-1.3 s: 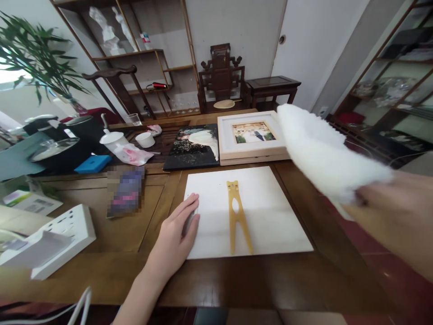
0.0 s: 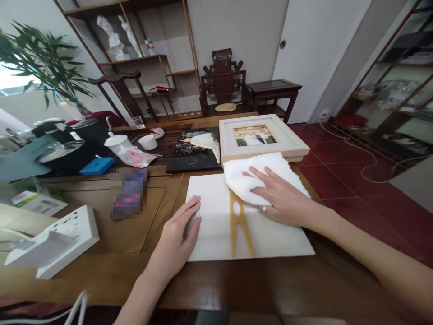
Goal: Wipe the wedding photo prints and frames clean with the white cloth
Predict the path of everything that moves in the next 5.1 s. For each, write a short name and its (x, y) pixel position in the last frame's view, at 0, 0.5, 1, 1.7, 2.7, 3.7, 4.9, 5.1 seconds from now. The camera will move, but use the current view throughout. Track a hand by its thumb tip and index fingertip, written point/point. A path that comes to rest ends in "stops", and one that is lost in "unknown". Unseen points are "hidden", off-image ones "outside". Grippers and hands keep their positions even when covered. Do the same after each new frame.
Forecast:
white cleaning cloth: (262, 179) (277, 231) (261, 185) (247, 186) (237, 214) (249, 247) (292, 178) (292, 189)
right hand: (265, 207)/(247, 198) (297, 277)/(266, 271) (258, 214)/(243, 204) (250, 216)/(228, 208) (235, 257)/(222, 248) (241, 295)/(228, 288) (302, 198)/(297, 199) unknown

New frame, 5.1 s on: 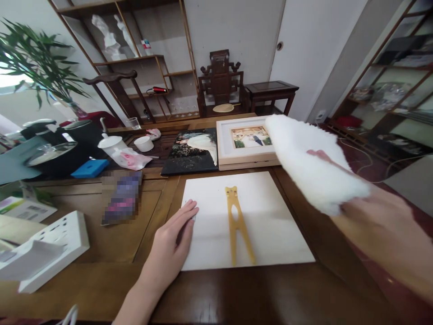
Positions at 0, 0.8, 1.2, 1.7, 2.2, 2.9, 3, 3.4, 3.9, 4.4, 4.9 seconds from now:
white cleaning cloth: (291, 193) (294, 252) (267, 198) (272, 238) (263, 206) (254, 188) (255, 196) (266, 226) (262, 210) (251, 181) (259, 235)

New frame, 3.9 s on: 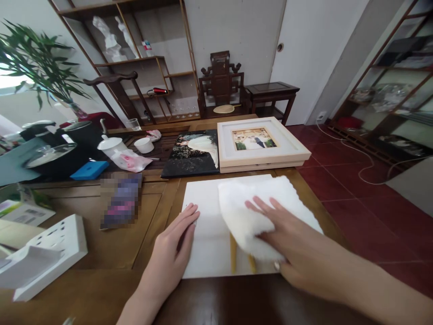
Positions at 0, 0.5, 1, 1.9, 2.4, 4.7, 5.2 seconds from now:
white cleaning cloth: (265, 215) (254, 185) (263, 241) (246, 209) (249, 253) hidden (274, 190)
right hand: (280, 256)/(247, 240) (253, 212)/(238, 203) (282, 287)/(241, 266) (242, 250)/(222, 237) (223, 296)/(225, 294) unknown

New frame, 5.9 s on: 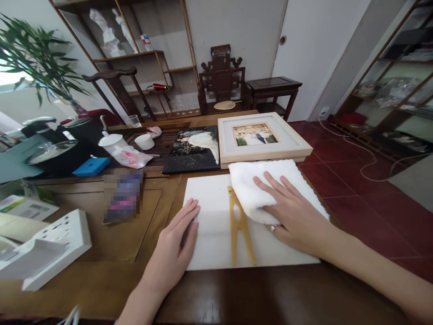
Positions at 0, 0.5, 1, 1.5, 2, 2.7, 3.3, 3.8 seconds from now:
white cleaning cloth: (273, 191) (278, 229) (269, 212) (257, 192) (260, 247) (253, 244) (246, 227) (235, 201)
left hand: (197, 226)/(202, 208) (198, 226)/(202, 208) (198, 226)/(202, 208) (198, 226)/(202, 208) (197, 227)/(202, 208) (198, 226)/(201, 207) (197, 226)/(201, 206) (190, 226)/(196, 201)
right hand: (273, 222)/(257, 214) (279, 274)/(264, 265) (270, 252)/(250, 241) (261, 225)/(238, 218) (251, 292)/(238, 280) (234, 302)/(230, 290) (213, 282)/(222, 271) (217, 236)/(209, 228)

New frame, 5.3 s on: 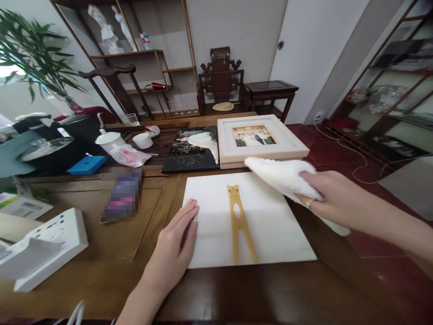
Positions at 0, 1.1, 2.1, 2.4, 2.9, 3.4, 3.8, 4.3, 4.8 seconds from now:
white cleaning cloth: (284, 179) (278, 209) (263, 188) (264, 221) (253, 182) (260, 243) (247, 195) (244, 207) (248, 263)
right hand: (303, 193)/(295, 195) (275, 252)/(262, 252) (260, 220)/(245, 209) (250, 264)/(238, 246) (242, 206)/(233, 201) (249, 286)/(236, 263) (234, 230)/(229, 226) (230, 243)/(225, 237) (221, 298)/(210, 273)

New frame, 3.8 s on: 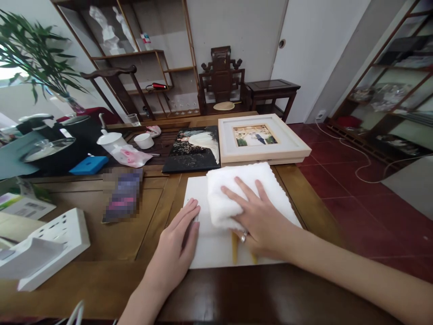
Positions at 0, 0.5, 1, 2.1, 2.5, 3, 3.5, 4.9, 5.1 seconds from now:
white cleaning cloth: (248, 195) (245, 208) (250, 264) (234, 201) (227, 178) (312, 156) (269, 185) (261, 232) (280, 211)
left hand: (199, 226)/(203, 208) (199, 225)/(202, 208) (195, 224)/(203, 208) (188, 222)/(193, 202) (193, 223)/(201, 214) (197, 228)/(204, 217) (199, 226)/(204, 216) (180, 219)/(175, 204) (181, 217)/(174, 204)
right hand: (236, 231)/(230, 226) (231, 243)/(227, 237) (222, 299)/(211, 273) (232, 239)/(211, 223) (226, 198)/(207, 191) (326, 188)/(317, 190) (268, 213)/(253, 206) (272, 280)/(247, 273) (284, 248)/(264, 247)

